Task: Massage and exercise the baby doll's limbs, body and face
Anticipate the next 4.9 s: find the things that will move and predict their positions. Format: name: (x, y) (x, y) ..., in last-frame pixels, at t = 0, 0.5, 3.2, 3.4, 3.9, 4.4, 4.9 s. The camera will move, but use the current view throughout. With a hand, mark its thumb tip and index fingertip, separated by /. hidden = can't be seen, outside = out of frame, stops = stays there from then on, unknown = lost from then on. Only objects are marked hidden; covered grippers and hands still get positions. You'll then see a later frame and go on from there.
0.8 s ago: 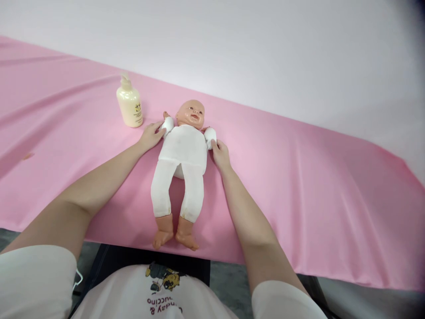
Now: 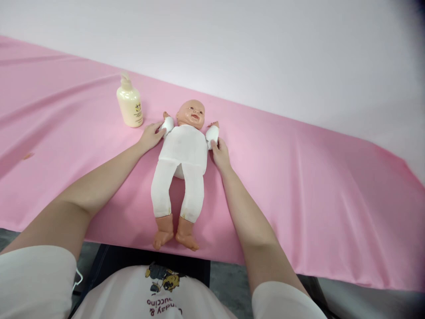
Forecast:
right hand: (211, 138)/(211, 139) (211, 140)/(214, 131) (228, 146)/(229, 142) unknown

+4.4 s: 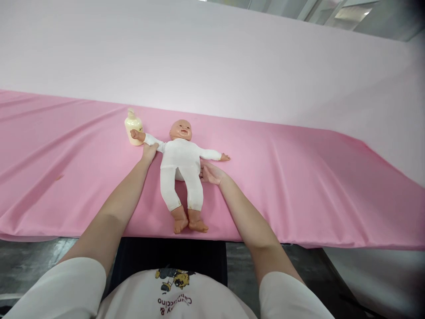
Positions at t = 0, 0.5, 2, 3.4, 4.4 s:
left hand: (158, 146)/(155, 143) (158, 146)/(151, 141) (168, 141)/(163, 131) (169, 148)/(165, 139) (159, 142)/(156, 136)
right hand: (198, 160)/(193, 168) (198, 198)/(183, 201) (186, 175)/(181, 180) (215, 186)/(195, 193) (224, 219)/(198, 212)

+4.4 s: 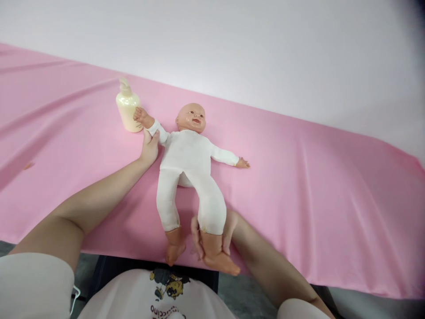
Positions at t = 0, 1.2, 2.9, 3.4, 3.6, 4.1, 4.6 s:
left hand: (158, 130)/(156, 121) (167, 134)/(156, 127) (166, 135)/(163, 126) (176, 148)/(183, 142) (174, 145)/(177, 135) (161, 134)/(157, 124) (170, 140)/(171, 127)

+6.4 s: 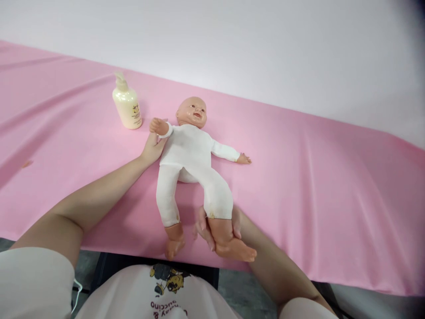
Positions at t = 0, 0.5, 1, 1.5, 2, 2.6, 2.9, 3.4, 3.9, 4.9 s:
left hand: (168, 135)/(167, 121) (172, 140)/(175, 127) (174, 144)/(181, 134) (172, 138)/(173, 127) (161, 129)/(160, 120) (172, 141)/(176, 129) (171, 144)/(183, 138) (172, 140)/(174, 128) (159, 128)/(157, 120) (174, 145)/(182, 137)

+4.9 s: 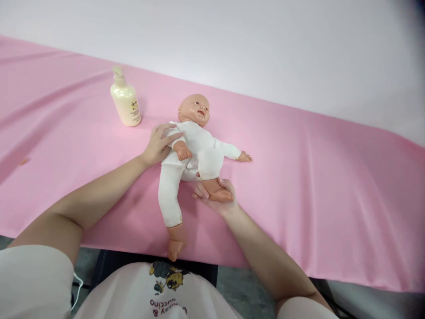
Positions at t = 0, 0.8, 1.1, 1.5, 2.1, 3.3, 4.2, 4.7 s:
left hand: (174, 142)/(182, 134) (158, 126)/(158, 120) (171, 138)/(170, 123) (175, 144)/(181, 138) (171, 137)/(171, 128) (170, 136)/(170, 126) (168, 133)/(168, 121) (175, 144)/(183, 138)
right hand: (218, 179)/(199, 180) (232, 230)/(197, 231) (222, 180)/(198, 184) (212, 176)/(200, 181) (221, 226)/(195, 231) (221, 179)/(202, 193) (225, 191)/(199, 200) (212, 179)/(197, 185)

